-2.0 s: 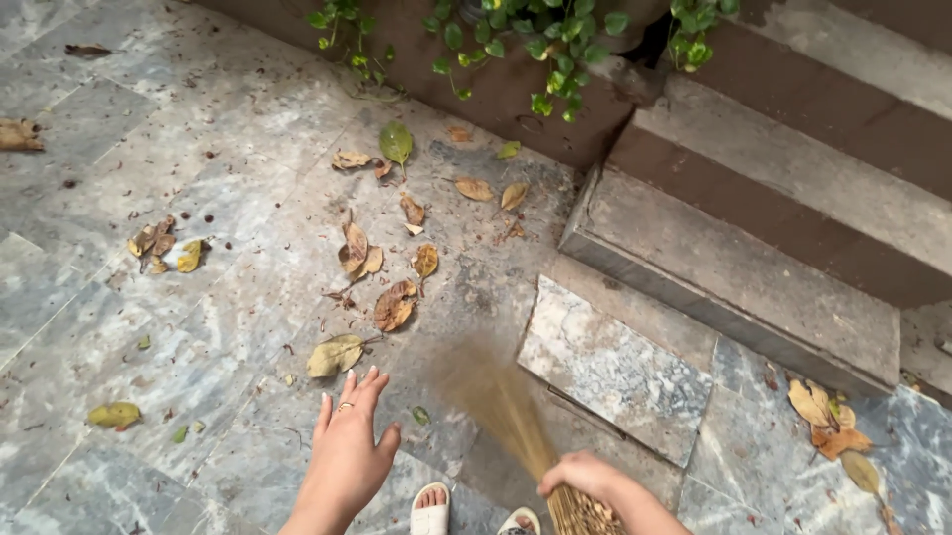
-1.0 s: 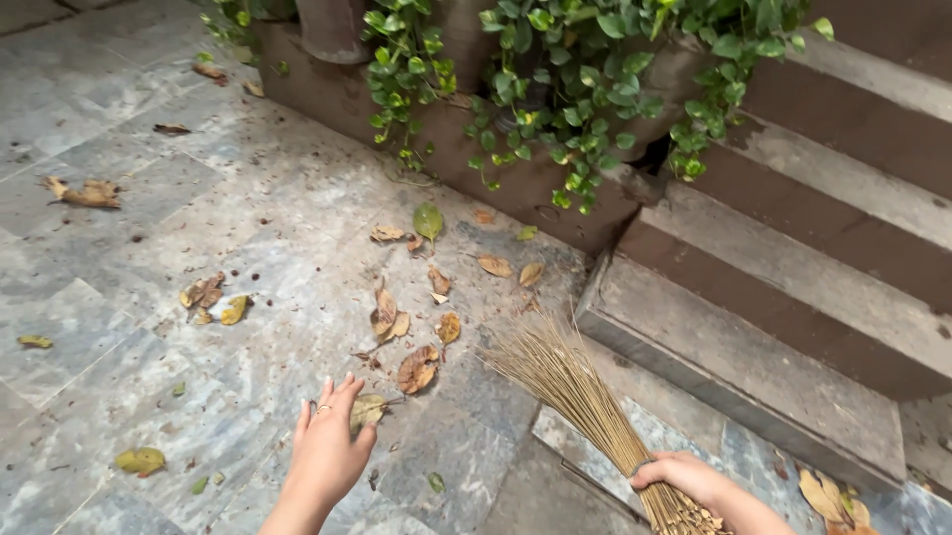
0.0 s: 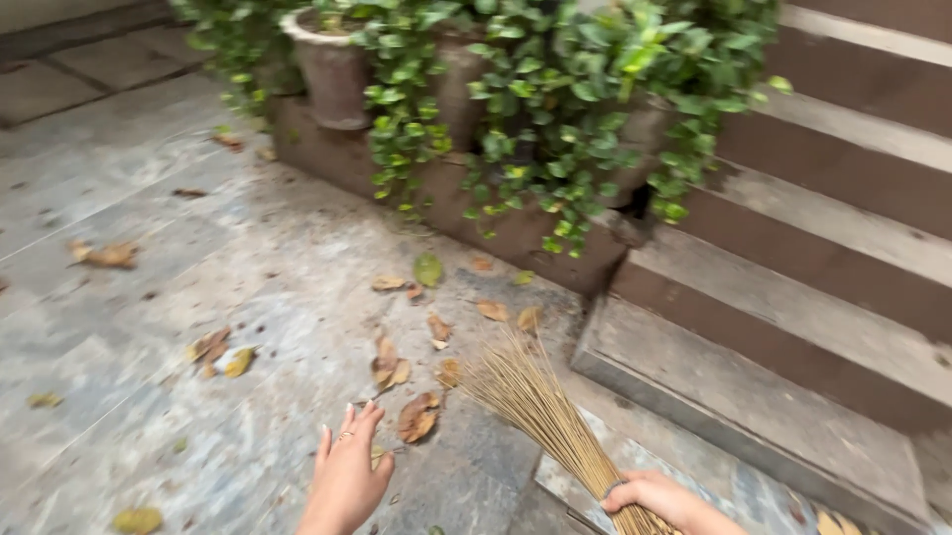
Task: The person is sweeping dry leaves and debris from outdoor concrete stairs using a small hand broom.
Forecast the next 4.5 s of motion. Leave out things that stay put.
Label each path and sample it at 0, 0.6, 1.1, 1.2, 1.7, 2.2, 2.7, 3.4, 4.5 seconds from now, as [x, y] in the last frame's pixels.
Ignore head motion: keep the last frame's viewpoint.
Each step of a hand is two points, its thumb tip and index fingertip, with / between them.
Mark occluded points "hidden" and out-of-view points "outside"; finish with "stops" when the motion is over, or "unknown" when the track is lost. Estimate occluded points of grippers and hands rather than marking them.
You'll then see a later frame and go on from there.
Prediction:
straw hand broom: [562, 434] [714, 511] outside outside outside outside outside outside outside
left hand: [389, 457]/[377, 411] [523, 434]/[530, 391] [738, 512]/[746, 465] outside/[795, 488] outside outside outside outside outside
right hand: [616, 499]/[613, 498] outside outside outside outside outside outside outside outside

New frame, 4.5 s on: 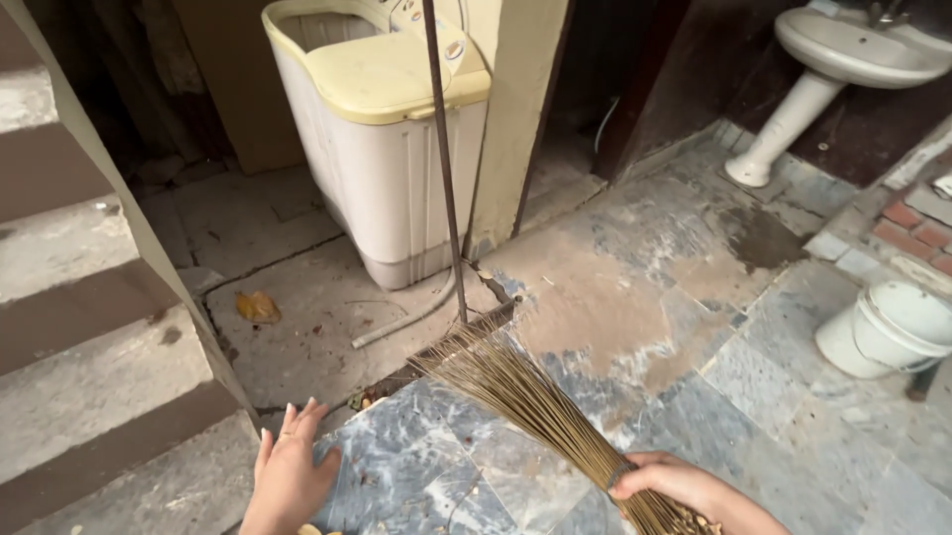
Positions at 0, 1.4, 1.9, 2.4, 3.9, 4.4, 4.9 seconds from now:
straw hand broom: [562, 431] [484, 234] [437, 201] [385, 169] [334, 200] [333, 238] [327, 168]
left hand: [336, 453]/[321, 409] [374, 313]/[343, 292] [349, 275]/[314, 257] [319, 259]/[285, 243] [310, 274]/[270, 272] [316, 275]/[278, 276] [327, 272]/[288, 274]
right hand: [619, 488]/[609, 484] [542, 244]/[532, 251] [486, 203]/[480, 210] [414, 172]/[423, 182] [333, 199]/[341, 206] [339, 225]/[349, 233] [330, 164]/[341, 168]

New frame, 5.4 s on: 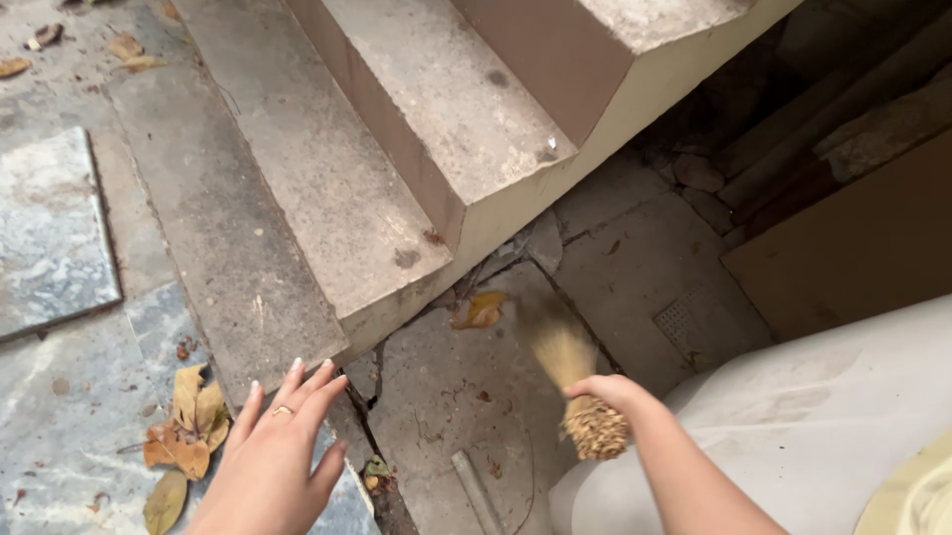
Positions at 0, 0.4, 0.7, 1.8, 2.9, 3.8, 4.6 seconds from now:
straw hand broom: [573, 374] [519, 410] [579, 375] [465, 465] [472, 464] [487, 447] outside
dry yellow leaf: [480, 309] [393, 334] [375, 340] [375, 340] [296, 420] [239, 482] outside
left hand: [340, 450]/[342, 374] [330, 470]/[328, 398] [343, 452]/[345, 382] [310, 481]/[312, 407] outside/[192, 499] outside outside
right hand: [568, 388]/[570, 401] [553, 443]/[543, 426] [618, 415]/[613, 386] [523, 496]/[505, 489] [538, 500]/[521, 468] [494, 496]/[511, 480] outside

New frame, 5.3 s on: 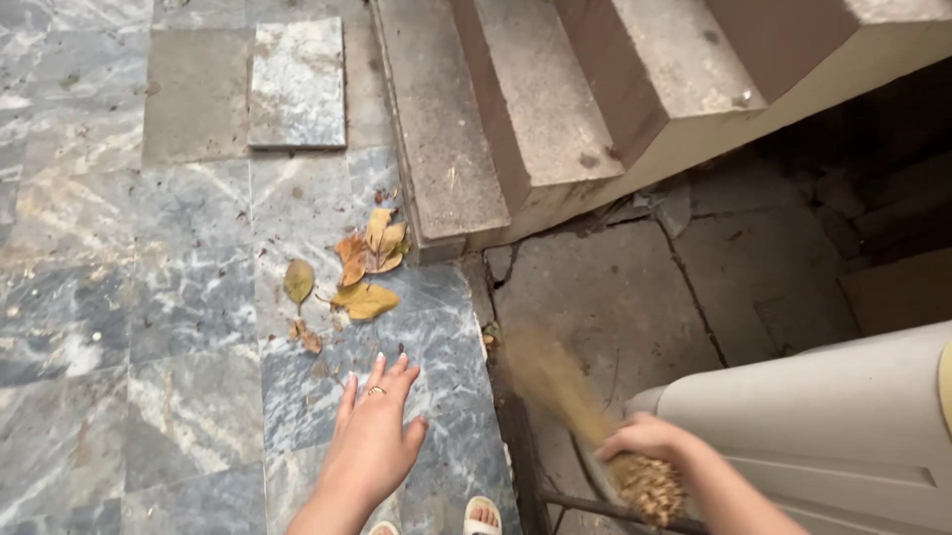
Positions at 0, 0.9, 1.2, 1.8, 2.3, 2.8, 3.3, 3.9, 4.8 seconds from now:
straw hand broom: [583, 416] [586, 411] [498, 444] [575, 397] [445, 456] [563, 394] [535, 409] [450, 394] [118, 280]
left hand: [418, 423]/[412, 365] [426, 450]/[420, 391] [428, 452]/[420, 392] [399, 463]/[389, 405] [396, 470]/[383, 412] [403, 464]/[388, 408] [368, 489]/[351, 427] [264, 531]/[232, 469] outside
right hand: [605, 455]/[611, 450] [601, 455]/[605, 442] [553, 498]/[533, 464] [596, 452]/[599, 425] [511, 502]/[495, 475] [604, 460]/[608, 429] [567, 442]/[563, 436] [537, 460]/[515, 417] [224, 307]/[241, 272]

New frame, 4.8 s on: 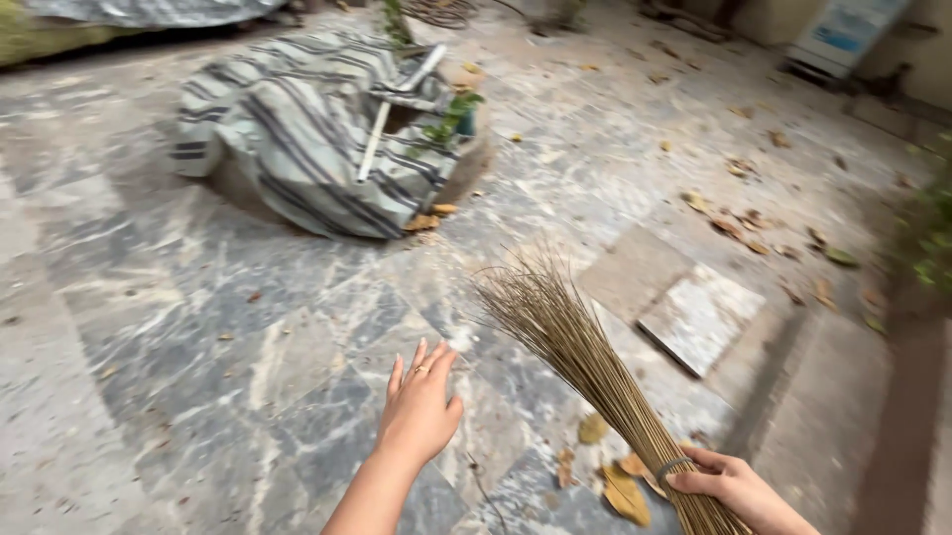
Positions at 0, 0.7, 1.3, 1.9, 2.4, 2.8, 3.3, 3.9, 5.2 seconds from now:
straw hand broom: [617, 398] [522, 264] [470, 176] [410, 122] [328, 84] [293, 43] [266, 6] outside [280, 11]
left hand: [456, 398]/[452, 354] [378, 287]/[365, 257] [371, 180]/[352, 158] [319, 117]/[295, 98] [197, 62]/[171, 39] [151, 20]/outside outside outside [122, 13]/[118, 11]
right hand: [674, 477]/[676, 455] [556, 280]/[556, 281] [516, 178]/[515, 182] [454, 109]/[451, 115] [359, 67]/[362, 76] [313, 26]/[316, 37] outside outside outside

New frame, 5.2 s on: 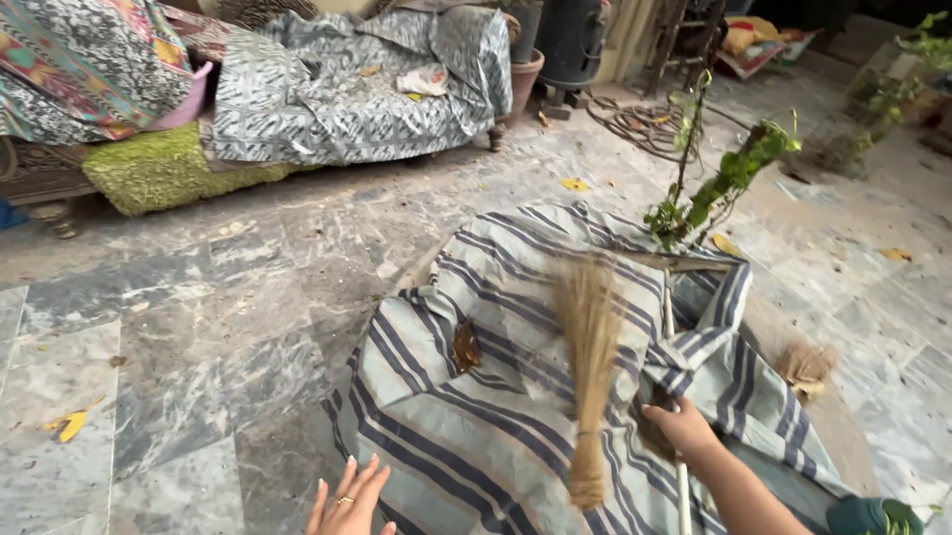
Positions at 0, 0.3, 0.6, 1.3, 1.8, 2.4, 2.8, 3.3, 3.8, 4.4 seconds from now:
straw hand broom: [589, 379] [567, 399] [567, 399] [567, 399] [567, 399] [567, 399] hidden hidden hidden hidden
left hand: [394, 512]/[380, 471] [422, 492]/[418, 440] [454, 489]/[451, 437] outside/[498, 519] outside outside outside outside unknown
right hand: [645, 409]/[664, 408] [641, 437]/[661, 429] [668, 479]/[675, 476] outside outside outside unknown

